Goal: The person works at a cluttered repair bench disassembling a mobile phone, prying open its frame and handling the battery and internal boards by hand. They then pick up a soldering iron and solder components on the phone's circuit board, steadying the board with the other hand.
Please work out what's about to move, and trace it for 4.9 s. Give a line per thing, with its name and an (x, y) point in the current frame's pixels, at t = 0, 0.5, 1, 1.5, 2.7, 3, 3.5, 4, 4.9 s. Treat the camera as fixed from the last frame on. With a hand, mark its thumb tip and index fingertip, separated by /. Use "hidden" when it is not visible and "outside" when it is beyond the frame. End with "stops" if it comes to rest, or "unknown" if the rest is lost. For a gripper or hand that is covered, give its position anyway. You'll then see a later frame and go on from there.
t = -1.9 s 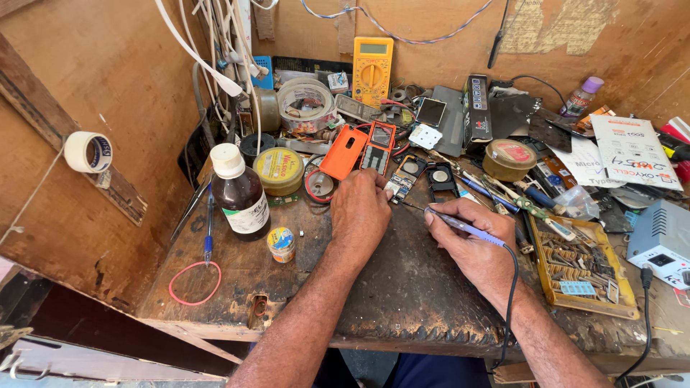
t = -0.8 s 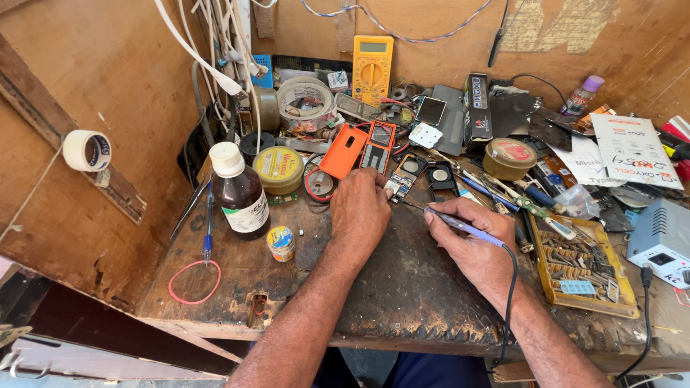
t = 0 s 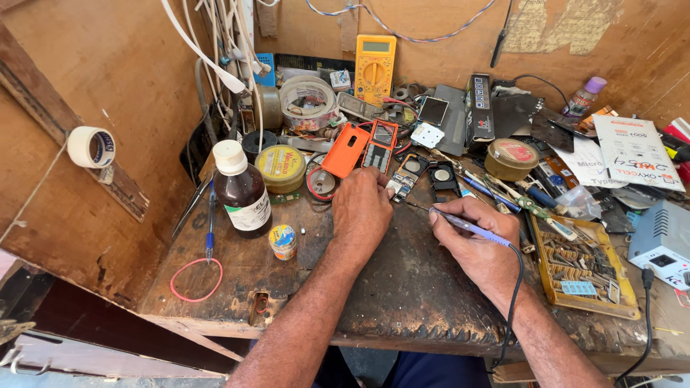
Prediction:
right hand: (433, 217)/(437, 210) (432, 218)/(435, 211) (431, 219)/(434, 211) (431, 218)/(434, 210) (433, 217)/(435, 210) (432, 218)/(433, 210) (431, 218)/(434, 210) (432, 217)/(434, 209) (449, 206)/(453, 196)

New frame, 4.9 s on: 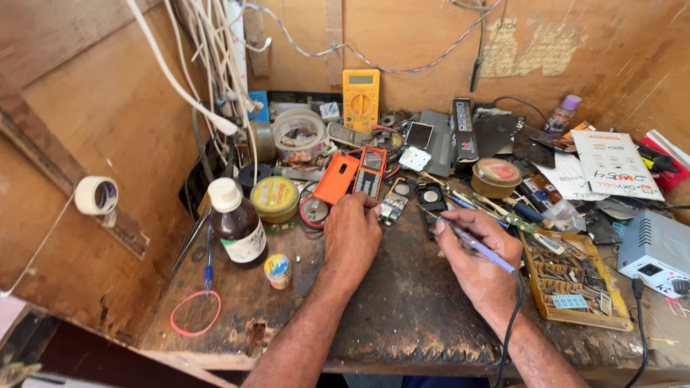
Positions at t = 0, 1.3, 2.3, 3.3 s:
purple soldering iron: (468, 239) (470, 254) (462, 254) (458, 253)
left hand: (376, 208)/(373, 207) (395, 211)/(382, 210) (399, 207)/(390, 203) (397, 207)/(387, 203)
right hand: (440, 227)/(443, 217) (440, 245)/(440, 236) (431, 247)/(432, 237) (429, 245)/(433, 237)

